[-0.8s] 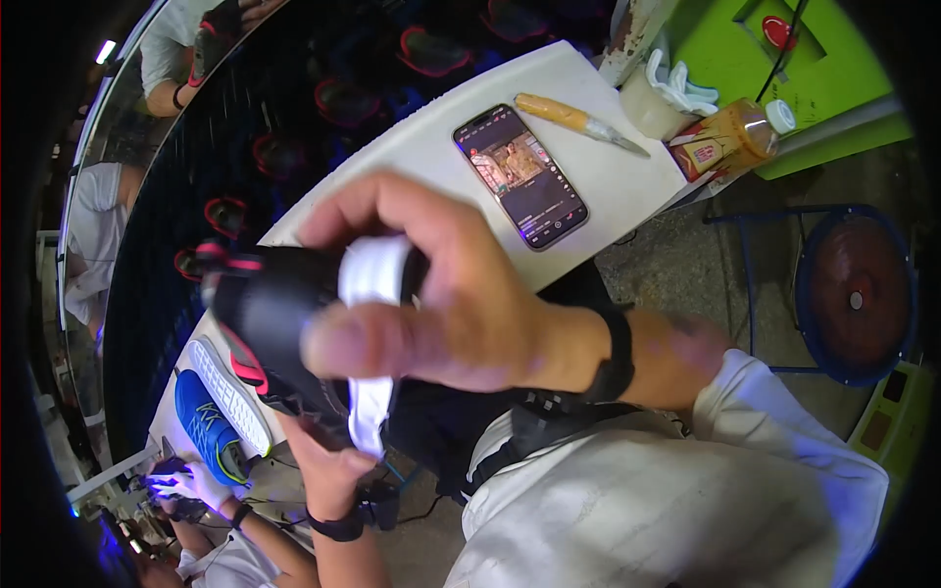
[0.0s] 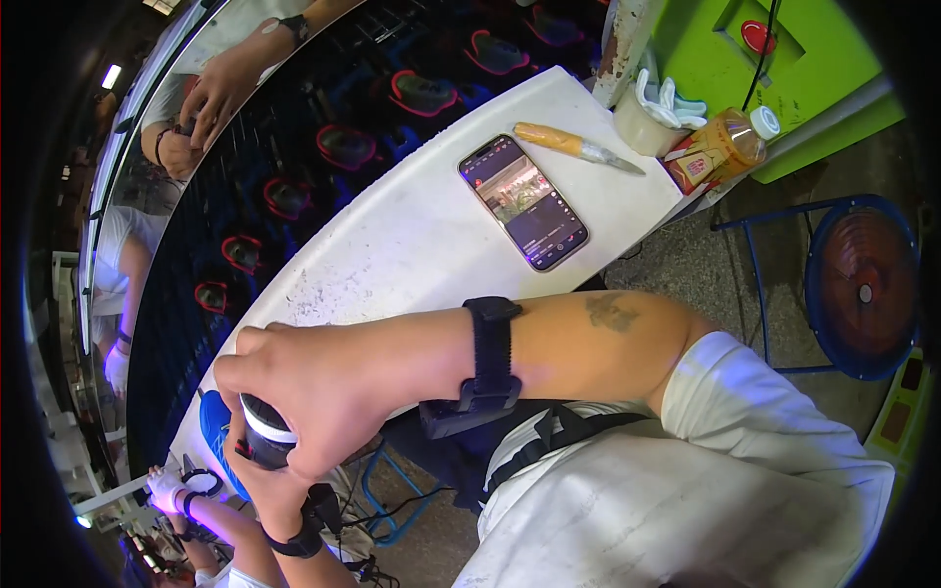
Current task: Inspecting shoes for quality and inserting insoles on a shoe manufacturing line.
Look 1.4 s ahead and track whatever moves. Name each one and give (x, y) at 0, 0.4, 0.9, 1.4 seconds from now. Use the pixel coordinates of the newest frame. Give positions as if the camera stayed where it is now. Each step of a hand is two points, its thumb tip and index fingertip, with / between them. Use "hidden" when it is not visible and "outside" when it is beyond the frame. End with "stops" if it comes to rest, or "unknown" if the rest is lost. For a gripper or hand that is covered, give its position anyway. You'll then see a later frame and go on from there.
black and pink sneaker with white sole: (268, 426) (321, 410) (291, 400) (331, 353)
left hand: (326, 448)/(245, 400) (325, 445)/(279, 409) (341, 423)/(291, 396) (383, 380)/(297, 343)
right hand: (305, 461)/(240, 397) (297, 393)/(257, 330) (303, 419)/(218, 335) (308, 331)/(239, 262)

